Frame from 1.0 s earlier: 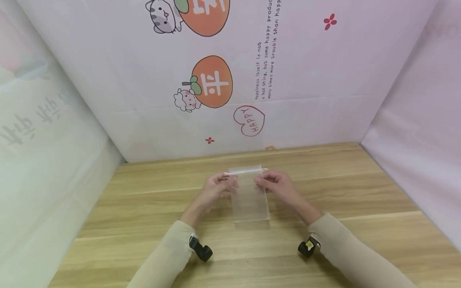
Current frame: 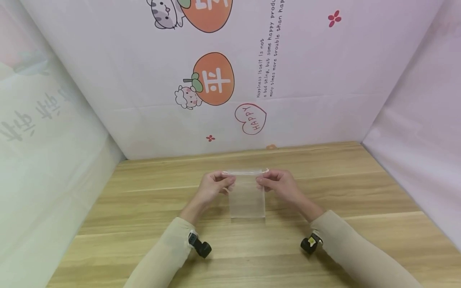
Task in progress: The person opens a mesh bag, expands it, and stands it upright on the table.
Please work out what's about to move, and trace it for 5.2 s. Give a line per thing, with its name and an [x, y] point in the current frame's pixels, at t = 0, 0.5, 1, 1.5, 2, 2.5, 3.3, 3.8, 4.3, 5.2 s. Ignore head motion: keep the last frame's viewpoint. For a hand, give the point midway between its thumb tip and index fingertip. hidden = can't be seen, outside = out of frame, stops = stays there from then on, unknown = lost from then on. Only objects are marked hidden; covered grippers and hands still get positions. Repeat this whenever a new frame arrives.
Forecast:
translucent white mesh drawstring bag: [246, 194] [246, 188] [248, 186] [249, 188] [248, 184] [248, 184] [245, 184] [244, 194] [244, 193] [244, 190]
left hand: [240, 178] [239, 175] [243, 185] [244, 190] [244, 190] [244, 187] [240, 186] [241, 188] [239, 189] [232, 165]
right hand: [262, 180] [258, 186] [259, 185] [260, 184] [262, 182] [272, 175] [264, 194] [263, 196] [262, 188] [260, 177]

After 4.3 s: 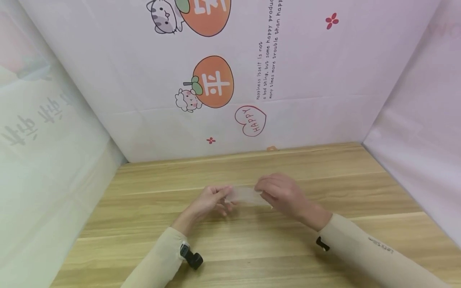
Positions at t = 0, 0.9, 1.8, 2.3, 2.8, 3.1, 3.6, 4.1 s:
left hand: [239, 191] [232, 167] [239, 175] [239, 176] [241, 177] [243, 178] stops
right hand: [262, 189] [260, 178] [260, 173] [260, 174] [259, 176] [259, 177] stops

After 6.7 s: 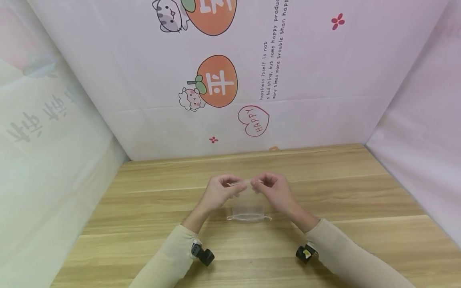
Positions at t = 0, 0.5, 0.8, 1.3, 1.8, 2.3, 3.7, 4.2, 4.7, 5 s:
left hand: [250, 184] [246, 184] [246, 184] [247, 185] [246, 184] [245, 184] [244, 187] [244, 186] [241, 184] [240, 185]

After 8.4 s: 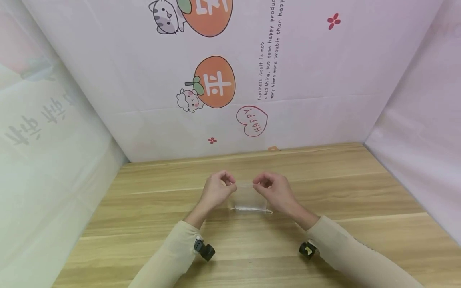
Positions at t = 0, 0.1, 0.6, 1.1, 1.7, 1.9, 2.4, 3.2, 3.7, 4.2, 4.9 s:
translucent white mesh drawstring bag: [249, 198] [248, 198] [249, 197] [246, 194] [246, 198] [245, 198] [246, 196] [242, 191] stops
right hand: [259, 185] [259, 185] [251, 186] [253, 183] [248, 180] [249, 180] [250, 179] [254, 184] stops

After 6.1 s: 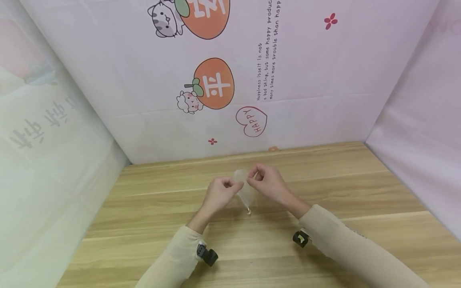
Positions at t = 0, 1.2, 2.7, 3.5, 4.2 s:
translucent white mesh drawstring bag: [244, 190] [244, 197] [234, 172] [236, 169] [243, 174]
left hand: [244, 187] [240, 182] [230, 171] [228, 174] [231, 177]
right hand: [253, 179] [247, 176] [259, 171] stops

